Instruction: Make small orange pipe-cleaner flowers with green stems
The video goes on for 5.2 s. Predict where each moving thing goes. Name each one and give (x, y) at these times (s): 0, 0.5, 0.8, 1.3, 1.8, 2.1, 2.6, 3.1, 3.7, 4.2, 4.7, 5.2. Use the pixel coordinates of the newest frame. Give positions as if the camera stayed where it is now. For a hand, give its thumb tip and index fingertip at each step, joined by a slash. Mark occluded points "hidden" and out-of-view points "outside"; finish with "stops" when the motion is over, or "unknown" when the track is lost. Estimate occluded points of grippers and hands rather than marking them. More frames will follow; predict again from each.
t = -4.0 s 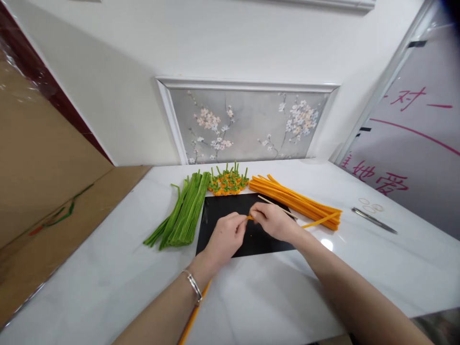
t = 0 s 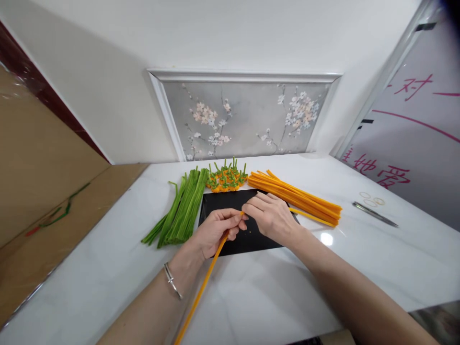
long orange pipe cleaner: (242, 215) (245, 212) (244, 209) (243, 218) (241, 215) (240, 216) (243, 216) (245, 223) (249, 212) (253, 190) (266, 196) (253, 202)
left hand: (247, 215)/(247, 220) (236, 216)/(245, 212) (244, 210)/(248, 224) (243, 220)/(245, 230) (237, 219)/(244, 228) (235, 219)/(242, 222) (242, 216)/(242, 219) (244, 223)/(244, 228) (243, 220)/(240, 226) (227, 207)/(229, 210) (244, 231)/(245, 229) (242, 217)/(241, 221)
right hand: (250, 210)/(247, 216) (249, 213)/(249, 222) (251, 207)/(247, 213) (249, 214)/(249, 220) (249, 212)/(243, 209) (245, 215)/(245, 223) (245, 215)/(250, 224) (250, 221)/(257, 230) (258, 204)/(264, 215) (263, 197)/(260, 193) (234, 230)/(222, 224) (260, 200)/(258, 204)

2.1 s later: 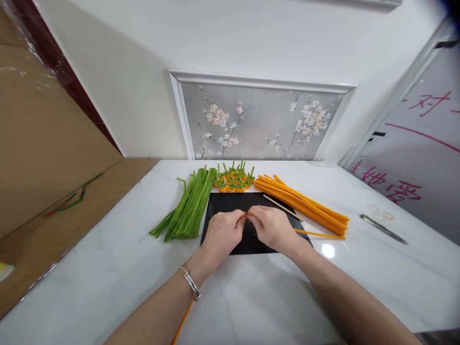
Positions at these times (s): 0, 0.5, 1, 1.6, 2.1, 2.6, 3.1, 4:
long orange pipe cleaner: (247, 216) (250, 216) (252, 223) (256, 213) (261, 192) (274, 199) (260, 203) (313, 196)
thin wooden stick: (282, 208) (282, 208) (282, 208) (282, 208) (282, 208) (282, 208) (282, 208) (271, 202)
left hand: (242, 218)/(248, 222) (250, 215)/(249, 219) (251, 223)/(250, 228) (249, 220)/(247, 226) (235, 206)/(236, 208) (250, 231)/(251, 229) (249, 217)/(248, 221) (246, 212)/(247, 217)
right hand: (252, 216)/(252, 223) (252, 215)/(256, 224) (256, 221)/(263, 231) (265, 206)/(271, 217) (270, 200)/(267, 196) (241, 229)/(230, 221) (268, 202)/(265, 206) (285, 207)/(274, 204)

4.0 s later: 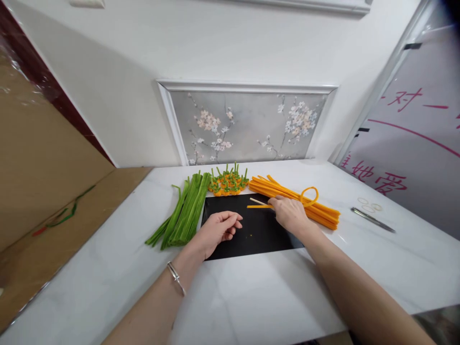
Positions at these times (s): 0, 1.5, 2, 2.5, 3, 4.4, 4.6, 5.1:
long orange pipe cleaner: (305, 195) (290, 202) (293, 203) (289, 204) (283, 204) (252, 219) (248, 220) (243, 222)
thin wooden stick: (266, 204) (264, 236) (270, 234) (261, 206) (254, 204) (272, 219) (258, 204) (252, 208)
left hand: (241, 216)/(242, 220) (251, 231)/(246, 241) (254, 235)/(244, 243) (247, 216)/(246, 221) (241, 216)/(243, 222) (244, 225)/(244, 235) (237, 217)/(244, 209) (235, 218)/(238, 223)
right hand: (280, 207)/(269, 206) (254, 220)/(251, 224) (253, 220)/(251, 225) (250, 225)/(256, 234) (250, 230)/(256, 237) (255, 221)/(253, 224) (251, 229)/(259, 234) (250, 224)/(253, 230)

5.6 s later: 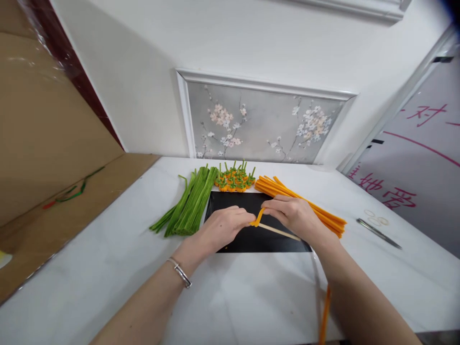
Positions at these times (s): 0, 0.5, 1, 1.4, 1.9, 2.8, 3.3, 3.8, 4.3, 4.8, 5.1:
long orange pipe cleaner: (259, 217) (255, 215) (249, 215) (248, 219) (259, 220) (251, 215) (259, 218) (254, 205) (252, 211) (259, 213) (258, 217)
thin wooden stick: (272, 229) (270, 210) (256, 205) (256, 204) (270, 231) (255, 208) (265, 225) (267, 204) (256, 204) (264, 215) (264, 218)
left hand: (246, 221)/(252, 227) (244, 215)/(257, 208) (235, 212)/(245, 212) (241, 214)/(248, 219) (246, 223)/(258, 227) (235, 209)/(247, 208) (239, 220)/(253, 223) (242, 209)/(252, 205) (237, 210)/(245, 212) (244, 218)/(255, 217) (246, 223)/(252, 231)

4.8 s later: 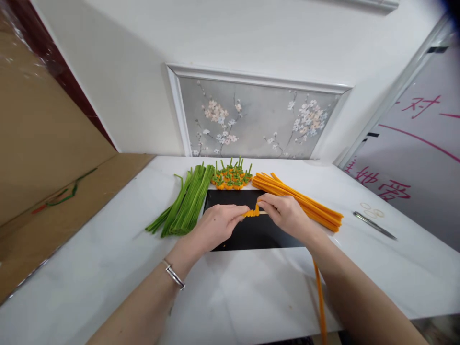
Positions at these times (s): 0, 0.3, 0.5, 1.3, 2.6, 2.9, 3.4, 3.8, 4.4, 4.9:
long orange pipe cleaner: (256, 211) (255, 215) (255, 215) (255, 217) (248, 223) (250, 218) (262, 218) (257, 217) (248, 224) (249, 217)
thin wooden stick: (261, 213) (261, 216) (261, 216) (261, 217) (248, 202) (251, 208) (270, 230) (268, 215) (254, 206) (255, 203)
left hand: (241, 216)/(252, 215) (243, 221)/(249, 229) (242, 220)/(249, 223) (252, 229)/(246, 222) (240, 208)/(244, 208) (241, 213)/(245, 211) (256, 230)/(257, 231) (251, 220)/(264, 214) (245, 209)/(249, 209) (244, 215)/(246, 204)
right hand: (260, 203)/(257, 207) (259, 205)/(257, 209) (259, 205)/(257, 210) (259, 207)/(256, 212) (252, 235)/(262, 244) (255, 224)/(262, 233) (260, 203)/(261, 208) (261, 214)/(266, 224) (258, 232)/(272, 240) (257, 228)/(270, 237)

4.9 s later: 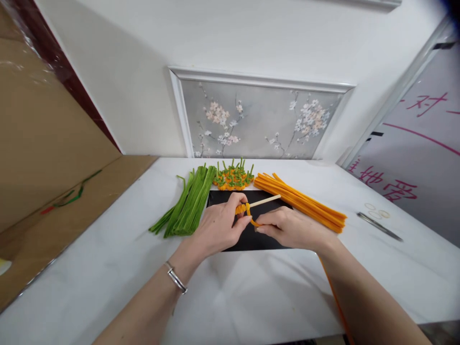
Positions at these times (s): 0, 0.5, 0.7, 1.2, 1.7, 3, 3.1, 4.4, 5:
thin wooden stick: (257, 203) (262, 209) (261, 208) (259, 207) (264, 218) (253, 208) (252, 210) (249, 197) (252, 212)
left hand: (246, 216)/(248, 204) (252, 216)/(251, 213) (248, 211)/(250, 214) (246, 209)/(250, 213) (251, 222)/(252, 222) (240, 213)/(245, 212) (241, 213)/(245, 213) (236, 206)/(246, 198) (245, 215)/(249, 214)
right hand: (259, 228)/(273, 238) (262, 224)/(270, 234) (262, 225)/(270, 234) (261, 232)/(275, 242) (265, 210)/(261, 212) (261, 228)/(271, 238) (261, 224)/(266, 232) (253, 231)/(269, 239) (257, 215)/(257, 221)

